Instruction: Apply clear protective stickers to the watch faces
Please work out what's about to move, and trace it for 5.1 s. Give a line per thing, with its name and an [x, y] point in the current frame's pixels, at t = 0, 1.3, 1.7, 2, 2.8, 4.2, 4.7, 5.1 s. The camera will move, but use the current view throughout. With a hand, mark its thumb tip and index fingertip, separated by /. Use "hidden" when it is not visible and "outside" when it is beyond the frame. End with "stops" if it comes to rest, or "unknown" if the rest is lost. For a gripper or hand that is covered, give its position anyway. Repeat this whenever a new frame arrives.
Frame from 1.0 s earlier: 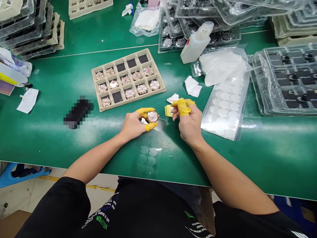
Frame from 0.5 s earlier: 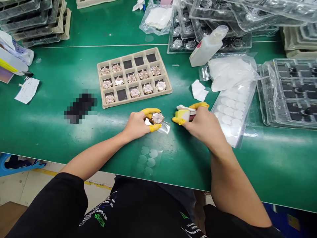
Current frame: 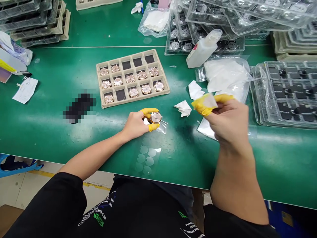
rose-gold watch case: [156, 118] [155, 117] [155, 118] [155, 117] [165, 93] [122, 95] stops
rose-gold watch case: [109, 99] [109, 99] [109, 99] [109, 99] [109, 99] [156, 116] [157, 116] [153, 110]
small yellow and white card: [206, 102] [162, 120] [163, 119] [158, 122] [180, 113] stops
left hand: [157, 126]/[158, 112] [156, 126]/[158, 113] [155, 126]/[158, 112] [154, 126]/[157, 113] [161, 124]/[158, 106] [162, 127]/[158, 110] [159, 127]/[157, 111] [158, 121]/[154, 105]
right hand: [191, 107]/[202, 101] [171, 120]/[162, 121] [171, 120]/[162, 120] [167, 124]/[157, 126] [158, 94]/[161, 90] [154, 119]/[160, 105] [188, 102]/[193, 102] [204, 90]/[200, 89]

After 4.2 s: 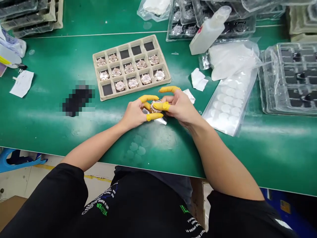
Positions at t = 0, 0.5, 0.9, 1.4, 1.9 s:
rose-gold watch case: [156, 106] [157, 107] [153, 102] [156, 97] [155, 99]
clear round protective sticker: hidden hidden [205, 73] [172, 86] [156, 99]
left hand: [161, 118]/[158, 101] [159, 118]/[157, 102] [158, 112]/[154, 96] [160, 108]/[156, 91] [159, 110]/[157, 93]
right hand: [153, 110]/[160, 95] [190, 93]/[194, 92] [207, 77]/[203, 77] [173, 89]/[171, 86] [160, 100]/[155, 98]

